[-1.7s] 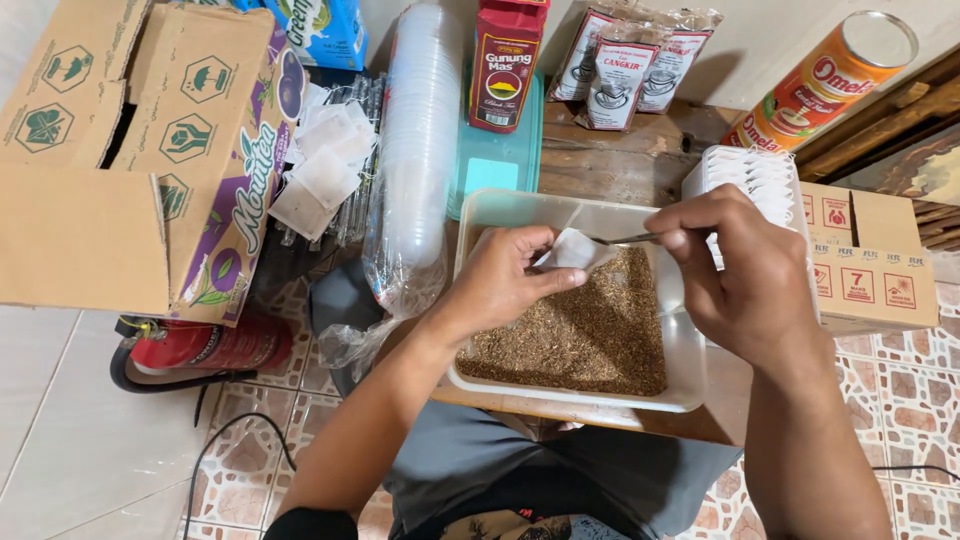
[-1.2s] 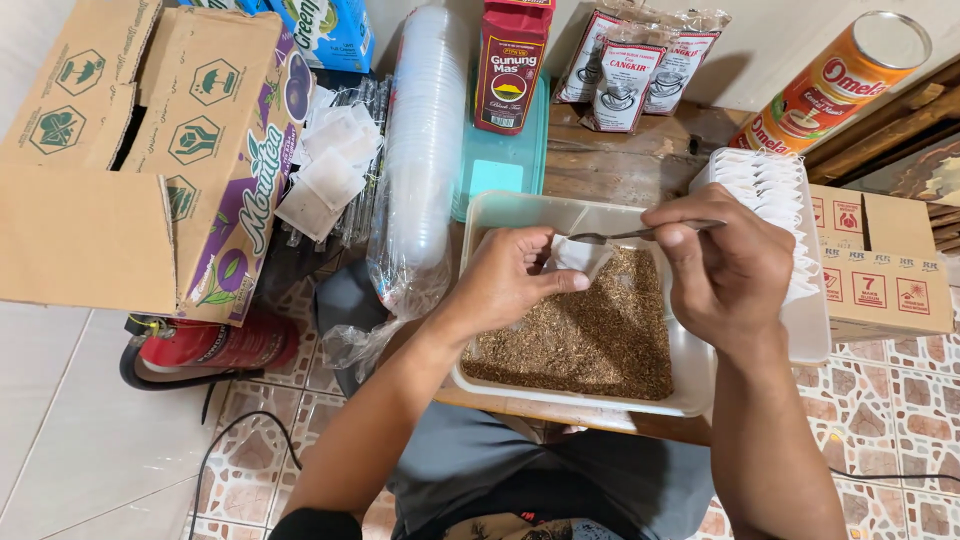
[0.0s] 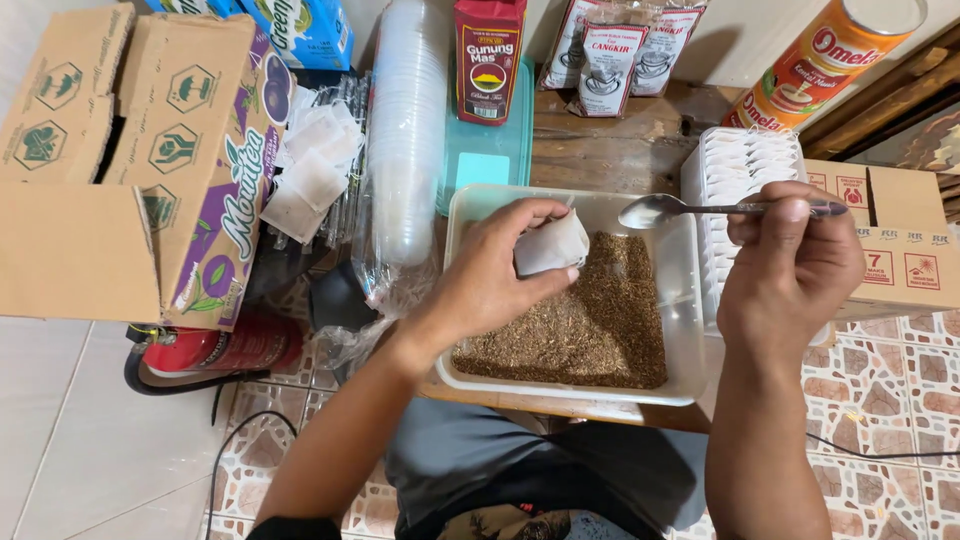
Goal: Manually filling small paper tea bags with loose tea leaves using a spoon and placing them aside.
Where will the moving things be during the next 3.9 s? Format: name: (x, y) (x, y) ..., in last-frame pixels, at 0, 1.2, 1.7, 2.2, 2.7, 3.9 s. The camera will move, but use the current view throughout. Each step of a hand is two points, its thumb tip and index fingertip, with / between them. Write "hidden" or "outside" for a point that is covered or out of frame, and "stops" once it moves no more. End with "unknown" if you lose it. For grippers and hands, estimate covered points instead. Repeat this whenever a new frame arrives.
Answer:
metal spoon: (717, 208) (566, 319) (587, 307) (666, 235) (635, 211) (674, 241)
white paper tea bag: (550, 245) (548, 249) (545, 244) (547, 251) (567, 245) (538, 220)
left hand: (574, 276)/(566, 213) (566, 268)/(561, 211) (561, 262)/(556, 206) (556, 276)/(552, 227) (572, 292)/(564, 211) (555, 250)/(539, 234)
right hand: (799, 199)/(772, 201) (577, 302)/(562, 299) (604, 274)/(586, 272) (704, 205)/(695, 196) (671, 184)/(662, 175) (726, 219)/(718, 216)

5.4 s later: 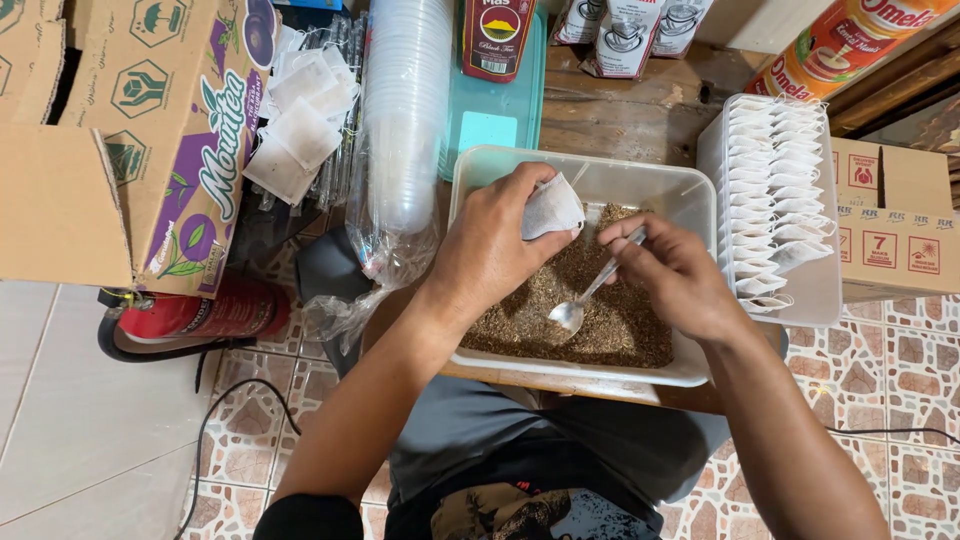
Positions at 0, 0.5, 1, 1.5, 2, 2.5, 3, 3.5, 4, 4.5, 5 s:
metal spoon: (597, 280) (677, 202) (657, 174) (667, 203) (680, 193) (663, 202) (684, 226) (562, 290) (584, 282) (695, 203) (687, 159)
white paper tea bag: (552, 208) (555, 217) (563, 219) (577, 220) (575, 214) (570, 218) (552, 204) (556, 207) (554, 203) (559, 213) (568, 217)
left hand: (565, 236)/(552, 173) (573, 246)/(555, 193) (585, 262)/(556, 196) (589, 253)/(575, 218) (587, 242)/(584, 216) (585, 246)/(582, 200) (574, 243)/(557, 172) (557, 232)/(560, 168) (568, 228)/(553, 170) (589, 250)/(562, 191) (586, 257)/(570, 189)
right hand: (623, 250)/(604, 243) (724, 168)/(715, 156) (695, 140)/(686, 136) (710, 185)/(709, 183) (737, 176)/(737, 175) (711, 190)/(708, 189) (736, 198)/(737, 194) (575, 270)/(566, 265) (601, 250)/(584, 246) (741, 167)/(730, 159) (734, 123)/(723, 112)

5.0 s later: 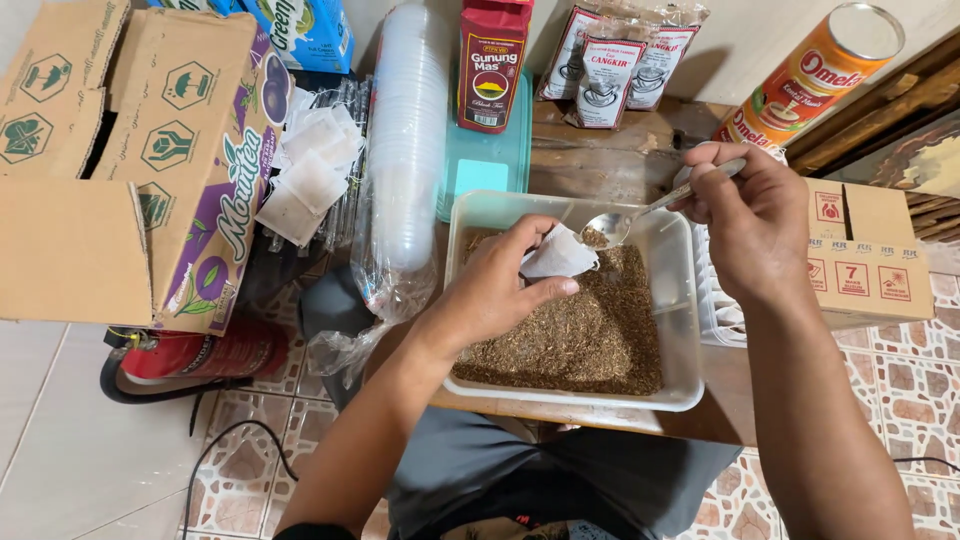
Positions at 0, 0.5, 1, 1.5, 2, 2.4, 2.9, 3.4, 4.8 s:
metal spoon: (663, 199) (653, 216) (628, 241) (667, 356) (651, 344) (639, 335) stops
white paper tea bag: (558, 253) (561, 256) (560, 256) (561, 254) (625, 290) (629, 287) (671, 267) (846, 276) (766, 296)
left hand: (575, 290)/(558, 228) (569, 290)/(564, 225) (575, 284)/(576, 257) (578, 275)/(564, 257) (642, 324)/(625, 279) (618, 305)/(600, 307) (654, 303)/(640, 291) (710, 277)/(715, 247) (758, 257)/(758, 253)
right hand: (700, 168)/(690, 160) (687, 207)/(687, 192) (667, 240)/(667, 231) (690, 347)/(686, 326) (618, 359)/(648, 296) (618, 318)/(627, 300) (669, 290)/(675, 273) (848, 299)/(856, 264) (763, 315)/(796, 287)

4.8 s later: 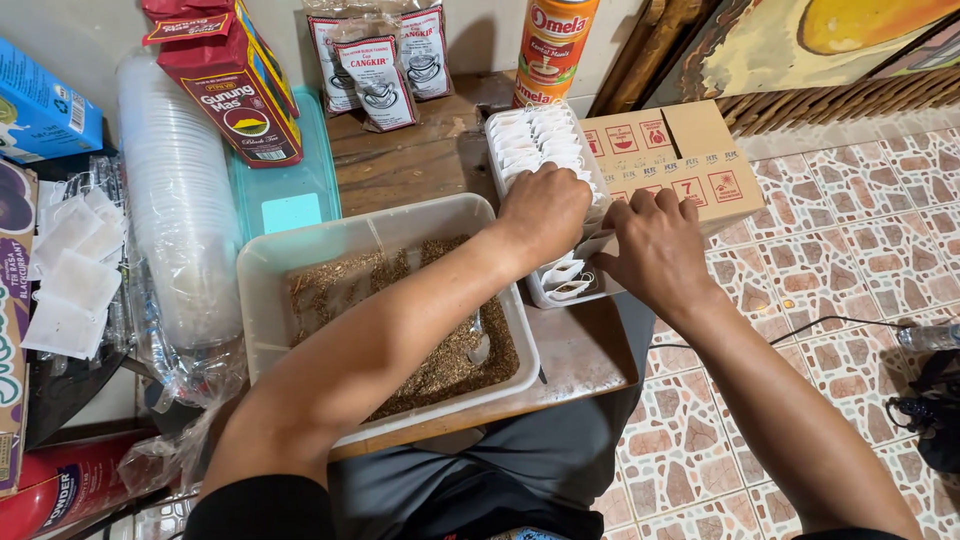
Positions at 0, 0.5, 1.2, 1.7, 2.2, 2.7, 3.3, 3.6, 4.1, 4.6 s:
white paper tea bag: hidden hidden hidden hidden hidden (60, 297) (254, 352) (335, 338) (342, 341) (344, 338)
left hand: (571, 212)/(571, 208) (584, 249)/(577, 222) (532, 240)/(492, 245) (283, 357)/(285, 342) (258, 418)/(249, 414) (224, 422)/(213, 422) (227, 369)/(237, 330) (339, 347)/(336, 343) (346, 347)/(339, 348) (337, 344)/(340, 342)
right hand: (598, 263)/(615, 228) (588, 270)/(624, 207) (598, 266)/(617, 271) (367, 327)/(351, 310) (84, 315)/(65, 316) (105, 286)/(126, 296) (261, 359)/(266, 338) (355, 353)/(344, 307) (354, 364)/(343, 328) (362, 349)/(343, 325)

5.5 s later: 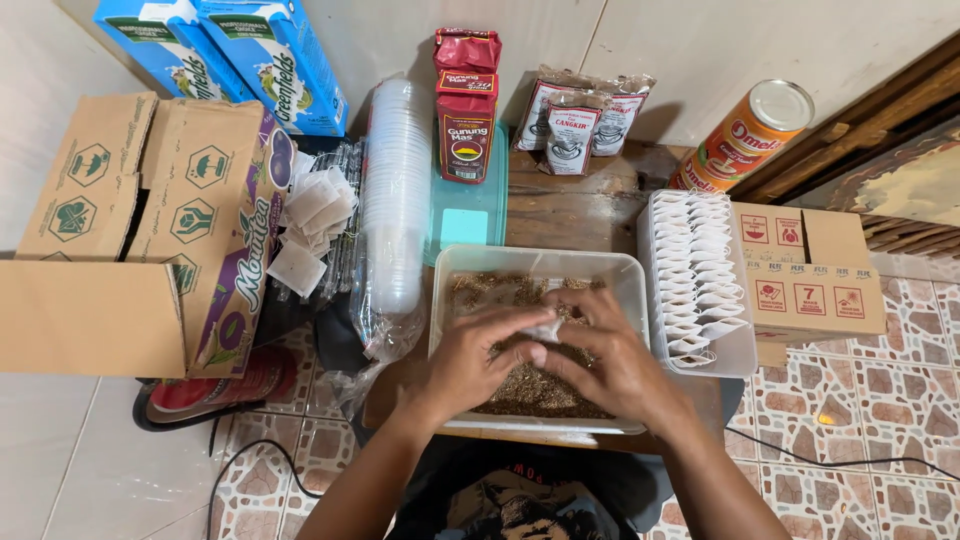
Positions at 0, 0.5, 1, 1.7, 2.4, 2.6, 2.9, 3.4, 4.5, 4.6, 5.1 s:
white paper tea bag: (540, 327) (541, 354) (558, 356) (516, 330) (512, 321) (511, 320) (505, 312) (483, 294) (492, 302) stops
left hand: (540, 350)/(552, 318) (547, 405)/(552, 331) (559, 371)/(574, 338) (518, 348)/(533, 307) (518, 336)/(525, 297) (518, 337)/(525, 295) (517, 332)/(518, 287) (498, 310)/(481, 257) (501, 317)/(499, 273) stops
right hand: (539, 359)/(535, 344) (575, 351)/(553, 357) (570, 370)/(577, 367) (613, 315)/(606, 313) (605, 325)/(605, 328) (620, 354)/(614, 350) (650, 361)/(618, 350) (496, 332)/(488, 337) (544, 340)/(539, 343) (575, 348)/(566, 351) (557, 322)/(554, 328)

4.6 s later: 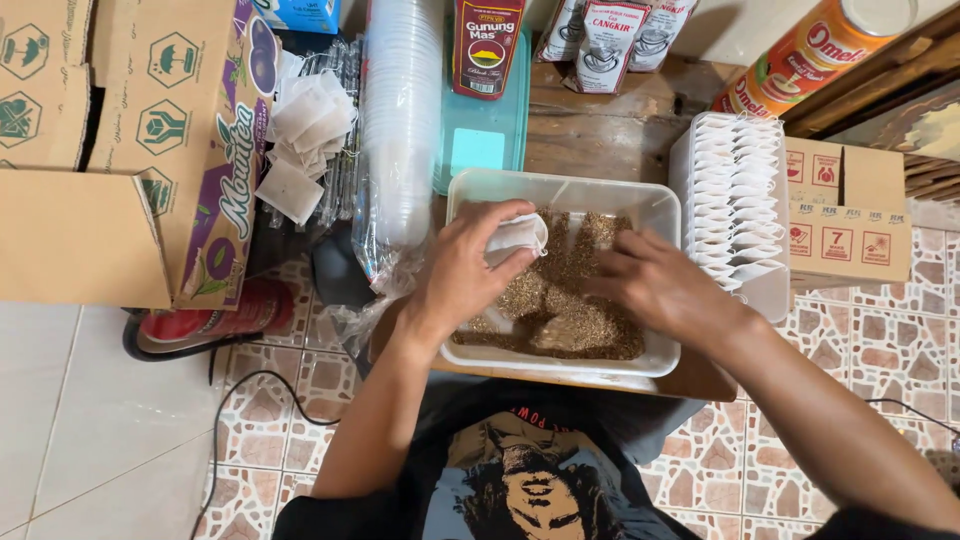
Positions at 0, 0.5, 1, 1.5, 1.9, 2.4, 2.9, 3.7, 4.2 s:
metal spoon: hidden hidden (571, 299) (539, 310) (568, 282) (575, 298) (605, 286) (628, 241) (588, 243)
white paper tea bag: (518, 239) (518, 240) (528, 246) (525, 241) (526, 239) (530, 243) (529, 241) (542, 258) (537, 249)
left hand: (526, 256)/(528, 206) (527, 263)/(530, 209) (534, 271)/(542, 214) (537, 261)/(537, 204) (536, 263)/(539, 206) (543, 266)/(545, 207) (542, 268)/(541, 208) (554, 284)/(557, 228) (545, 282)/(546, 222)
right hand: (602, 291)/(592, 294) (583, 262)/(579, 268) (585, 302)/(580, 296) (547, 289)/(537, 292) (589, 266)/(582, 270) (587, 278)/(575, 277) (630, 264)/(616, 254) (670, 224)/(658, 209) (627, 234)/(610, 222)

